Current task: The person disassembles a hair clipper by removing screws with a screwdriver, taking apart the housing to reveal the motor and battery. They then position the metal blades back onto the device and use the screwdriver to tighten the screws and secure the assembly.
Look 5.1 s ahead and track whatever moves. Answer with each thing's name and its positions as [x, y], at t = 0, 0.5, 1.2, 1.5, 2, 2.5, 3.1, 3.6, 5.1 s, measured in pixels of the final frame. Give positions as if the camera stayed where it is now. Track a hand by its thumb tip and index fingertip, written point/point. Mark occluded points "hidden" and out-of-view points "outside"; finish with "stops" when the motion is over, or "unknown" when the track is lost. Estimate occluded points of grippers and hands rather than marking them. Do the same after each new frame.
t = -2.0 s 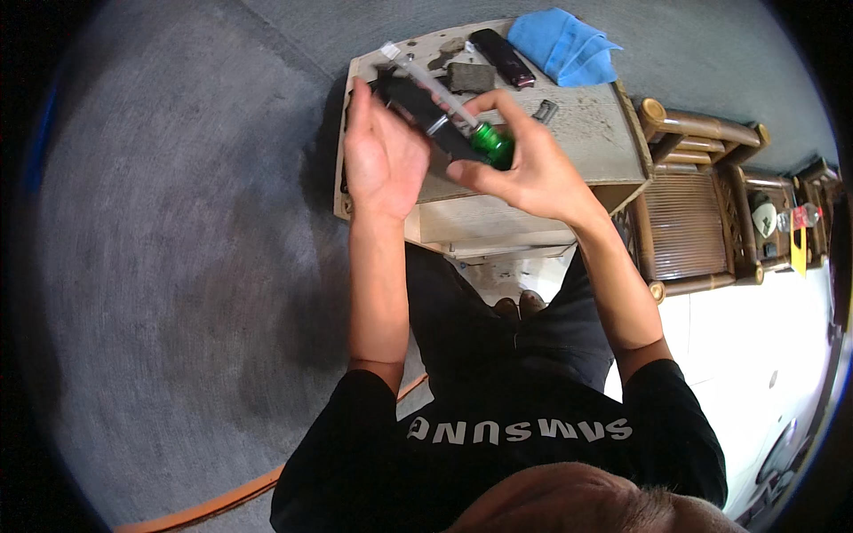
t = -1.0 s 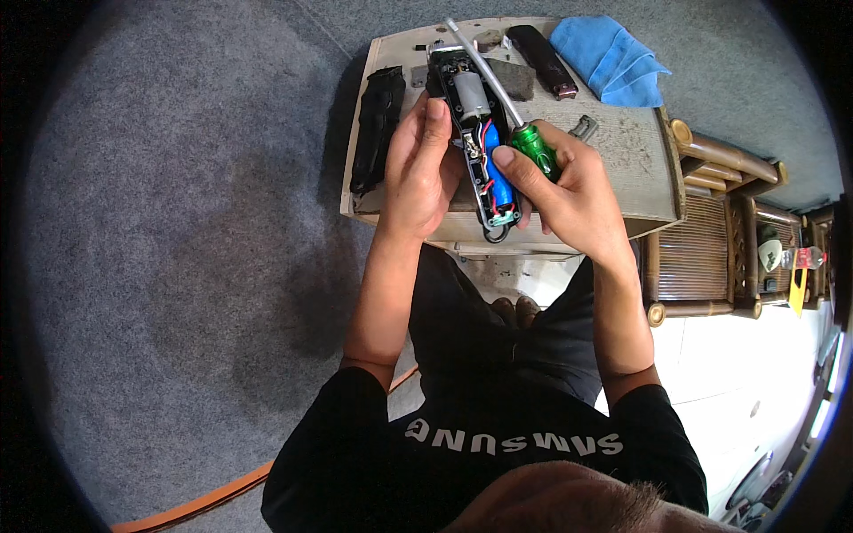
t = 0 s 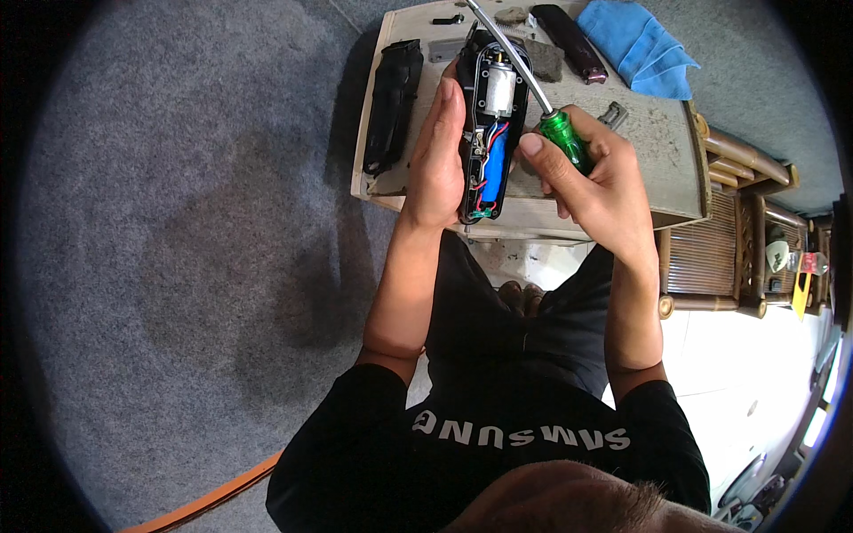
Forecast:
opened black hair clipper with blue battery: [492, 129] [495, 137] [506, 145] [508, 147] [508, 145] [506, 149] [508, 149] [506, 148] [485, 142]
green-handled screwdriver: [540, 95] [533, 93] [551, 87] [552, 84] [568, 87] [553, 92] [554, 92] [539, 96] [556, 87]
left hand: [436, 86]/[490, 68] [438, 89]/[491, 68] [468, 91]/[506, 70] [469, 86]/[509, 68] [472, 91]/[504, 70] [470, 93]/[504, 71] [480, 99]/[495, 64] [476, 100]/[493, 64] [495, 102]/[491, 68]
right hand: [525, 146]/[547, 163] [523, 151]/[538, 160] [526, 148]/[546, 153] [533, 147]/[547, 153] [532, 150]/[544, 109] [531, 151]/[539, 112] [530, 153]/[544, 119] [530, 154]/[545, 117] [542, 141]/[546, 119]

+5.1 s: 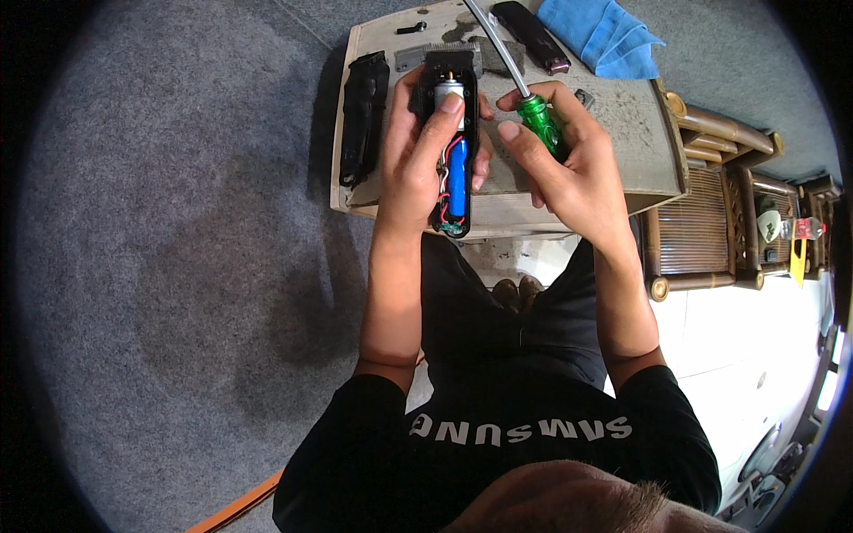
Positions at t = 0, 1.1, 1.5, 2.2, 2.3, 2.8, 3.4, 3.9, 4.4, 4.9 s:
opened black hair clipper with blue battery: [452, 143] [457, 124] [465, 126] [461, 153] [461, 153] [459, 152] [458, 152] [459, 152] [459, 153] [466, 155]
green-handled screwdriver: [517, 80] [437, 110] [450, 114] [557, 78] [557, 78] [552, 79] stops
left hand: [456, 102]/[452, 69] [448, 93]/[448, 72] [459, 97]/[459, 78] [447, 96]/[457, 86] [448, 99]/[462, 85] [445, 99]/[463, 86] [441, 98]/[462, 94] [440, 96]/[465, 101] [442, 96]/[465, 100] [454, 104]/[457, 81]
right hand: [507, 135]/[511, 113] [453, 151]/[493, 103] [457, 164]/[502, 122] [510, 111]/[518, 134] [512, 110]/[517, 131] [510, 108]/[512, 129] [508, 111]/[509, 129] [506, 111]/[511, 129] [505, 112]/[503, 124] [508, 110]/[510, 127]

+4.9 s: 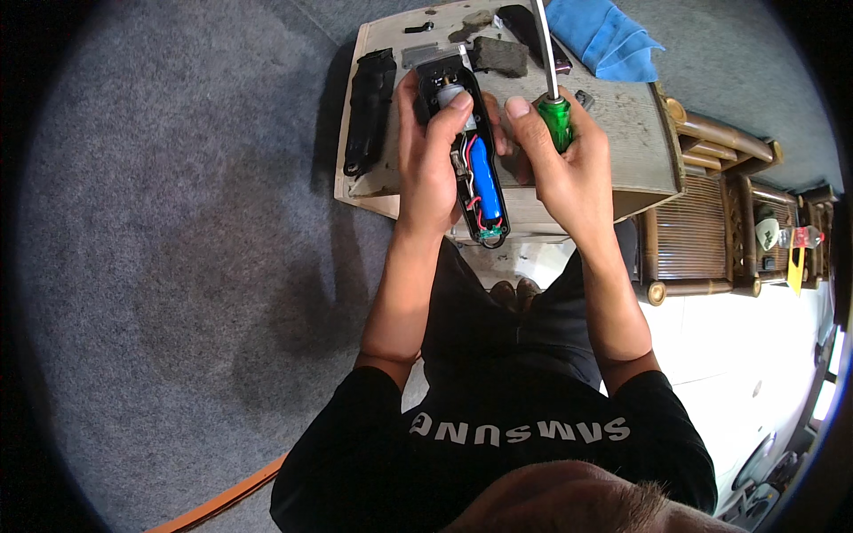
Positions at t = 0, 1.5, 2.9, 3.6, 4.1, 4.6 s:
opened black hair clipper with blue battery: [469, 149] [488, 182] [454, 198] [434, 192] stops
left hand: [459, 99]/[463, 78] [504, 204]/[457, 135] [451, 155]/[443, 127] [412, 135]/[451, 156] [406, 133]/[446, 156] [406, 132]/[448, 150]

